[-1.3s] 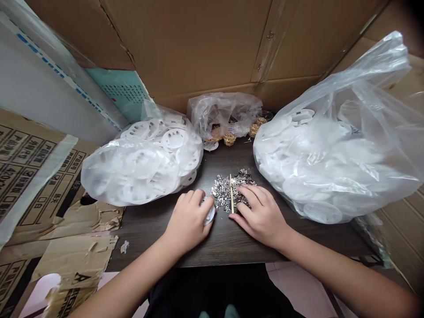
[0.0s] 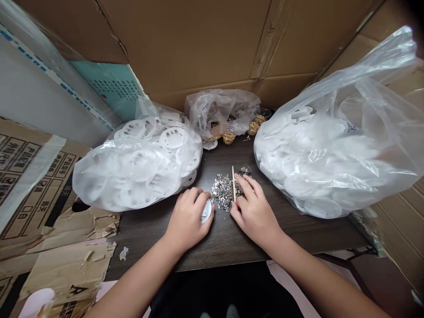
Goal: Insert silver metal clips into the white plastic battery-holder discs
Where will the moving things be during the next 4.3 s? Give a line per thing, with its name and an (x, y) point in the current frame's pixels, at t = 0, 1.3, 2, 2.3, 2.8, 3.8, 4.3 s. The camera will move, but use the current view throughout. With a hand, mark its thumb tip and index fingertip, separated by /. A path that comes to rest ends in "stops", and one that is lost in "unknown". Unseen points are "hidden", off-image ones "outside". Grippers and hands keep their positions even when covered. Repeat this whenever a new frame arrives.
white plastic battery-holder disc: (205, 210) (213, 206) (214, 202) (204, 197) (208, 198) (207, 195) (223, 198)
thin wooden stick: (234, 185) (244, 203) (245, 193) (248, 174) (233, 179) (235, 175) (235, 175)
small silver metal clip: hidden hidden hidden hidden hidden (260, 192) (254, 182)
pile of silver metal clips: (229, 189) (239, 186) (240, 179) stops
left hand: (212, 206)/(210, 200) (217, 206)/(223, 202) (225, 202)/(226, 195) (220, 196)/(222, 180) (219, 196)/(220, 188) (218, 195)/(220, 186) (229, 205)/(234, 191)
right hand: (235, 201)/(236, 205) (258, 203)/(260, 203) (257, 193)/(256, 192) (265, 193)/(265, 192) (238, 190)/(241, 196) (265, 196)/(266, 192) (255, 183)/(257, 186)

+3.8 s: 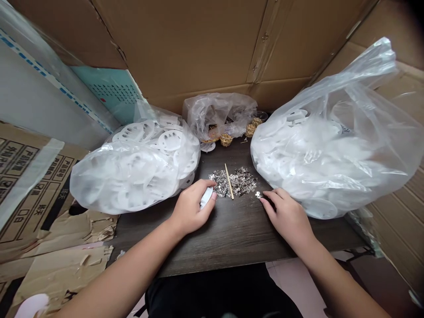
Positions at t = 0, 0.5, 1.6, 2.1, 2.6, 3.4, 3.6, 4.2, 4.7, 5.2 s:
white plastic battery-holder disc: (206, 197) (225, 202) (223, 192) (219, 193) (221, 186) (230, 184) (230, 185) (230, 185) (237, 186) (239, 189)
small silver metal clip: (258, 194) (252, 184) (235, 187) (236, 188) (236, 187) hidden hidden hidden hidden hidden
left hand: (216, 197)/(218, 188) (227, 207)/(232, 193) (211, 167)/(230, 184) (213, 179)/(227, 183) (211, 176)/(223, 177) (239, 203)/(219, 186) (240, 206)/(219, 187) (239, 207)/(221, 188) (237, 201)/(228, 186) (244, 211)/(232, 178)
right hand: (263, 198)/(264, 194) (253, 185)/(255, 188) (236, 189)/(232, 182) (239, 187)/(237, 186) (240, 188)/(237, 186) (246, 183)/(240, 182) (246, 181)/(238, 187) (241, 184)/(243, 196) (245, 176)/(244, 189) (248, 177)/(244, 187)

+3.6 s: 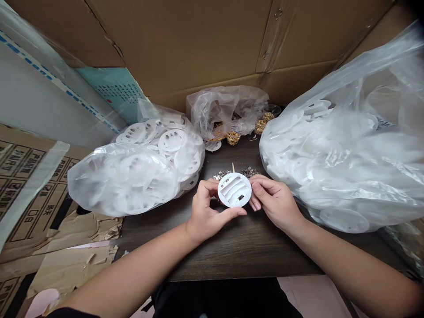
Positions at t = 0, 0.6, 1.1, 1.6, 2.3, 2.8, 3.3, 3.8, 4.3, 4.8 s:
white plastic battery-holder disc: (235, 190) (234, 189) (242, 191) (245, 194) (244, 194) (244, 196) (243, 196) (240, 195) (241, 198) (244, 202)
small silver metal clip: hidden hidden hidden hidden hidden hidden hidden (254, 177) (249, 182) (243, 185)
left hand: (245, 214)/(221, 191) (244, 215)/(223, 192) (241, 208)/(231, 192) (249, 219)/(237, 182) (249, 219)/(235, 182) (251, 222)/(238, 186) (249, 222)/(239, 183) (246, 217)/(238, 184) (249, 220)/(239, 188) (253, 230)/(242, 193)
right hand: (252, 186)/(244, 191) (247, 188)/(249, 202) (252, 180)/(250, 193) (255, 180)/(250, 191) (256, 182)/(248, 190) (255, 184)/(248, 192) (253, 184)/(251, 196) (254, 184)/(253, 170) (252, 188)/(248, 180) (249, 191)/(245, 185)

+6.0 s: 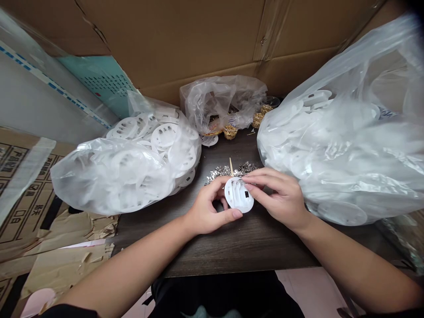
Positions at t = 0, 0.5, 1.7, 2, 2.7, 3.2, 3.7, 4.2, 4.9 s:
white plastic battery-holder disc: (238, 195) (240, 196) (231, 192) (224, 185) (213, 190) (203, 185) (204, 182) (204, 184) (216, 190)
thin wooden stick: (231, 168) (231, 168) (231, 168) (231, 168) (227, 168) (225, 171) (233, 177) (229, 188) (218, 166)
left hand: (243, 218)/(240, 184) (245, 222)/(239, 186) (231, 207)/(233, 182) (223, 198)/(223, 176) (198, 199)/(216, 181) (189, 180)/(211, 177) (189, 176)/(209, 175) (190, 178)/(211, 177) (204, 178)/(221, 183)
right hand: (248, 186)/(242, 181) (248, 187)/(241, 182) (242, 216)/(233, 185) (247, 169)/(244, 167) (230, 157)/(232, 162) (231, 151)/(232, 155) (246, 165)/(246, 165) (242, 184)/(241, 185) (266, 132)/(246, 165)

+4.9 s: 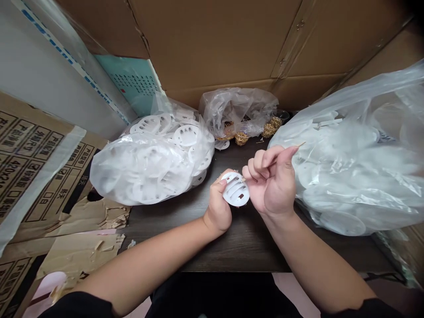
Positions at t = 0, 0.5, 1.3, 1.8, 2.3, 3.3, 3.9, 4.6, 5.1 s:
thin wooden stick: (273, 163) (266, 174) (259, 175) (260, 176) (262, 176) (258, 181) (256, 182) (267, 181) (258, 184)
left hand: (226, 177)/(238, 183) (219, 172)/(237, 186) (221, 178)/(235, 190) (219, 175)/(231, 187) (219, 176)/(231, 189) (220, 178)/(232, 191) stops
right hand: (298, 141)/(270, 168) (302, 155)/(274, 185) (283, 161)/(265, 187) (291, 163)/(269, 190) (288, 164)/(270, 190) (265, 171)/(265, 192) (262, 172)/(263, 193) (277, 172)/(272, 194) (258, 179)/(263, 198)

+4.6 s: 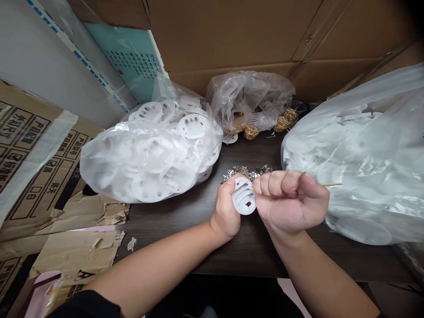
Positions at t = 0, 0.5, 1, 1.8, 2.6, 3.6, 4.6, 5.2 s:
white plastic battery-holder disc: (243, 196) (241, 195) (241, 193) (251, 188) (248, 193) (249, 195) (255, 194) (245, 178)
thin wooden stick: (298, 185) (285, 188) (301, 163) hidden (275, 206) (279, 180) (287, 174) (283, 176)
left hand: (232, 176)/(245, 191) (231, 176)/(244, 191) (222, 177)/(251, 181) (237, 193)/(247, 177) (234, 200)/(242, 191) (239, 191)/(243, 202) (250, 201)/(249, 197) (246, 187)/(242, 181)
right hand: (307, 174)/(293, 197) (279, 181)/(281, 202) (285, 156)/(277, 171) (265, 192)/(264, 184) (262, 196)/(260, 192) (260, 183)/(255, 193) (269, 174)/(256, 175) (261, 173)/(254, 167)

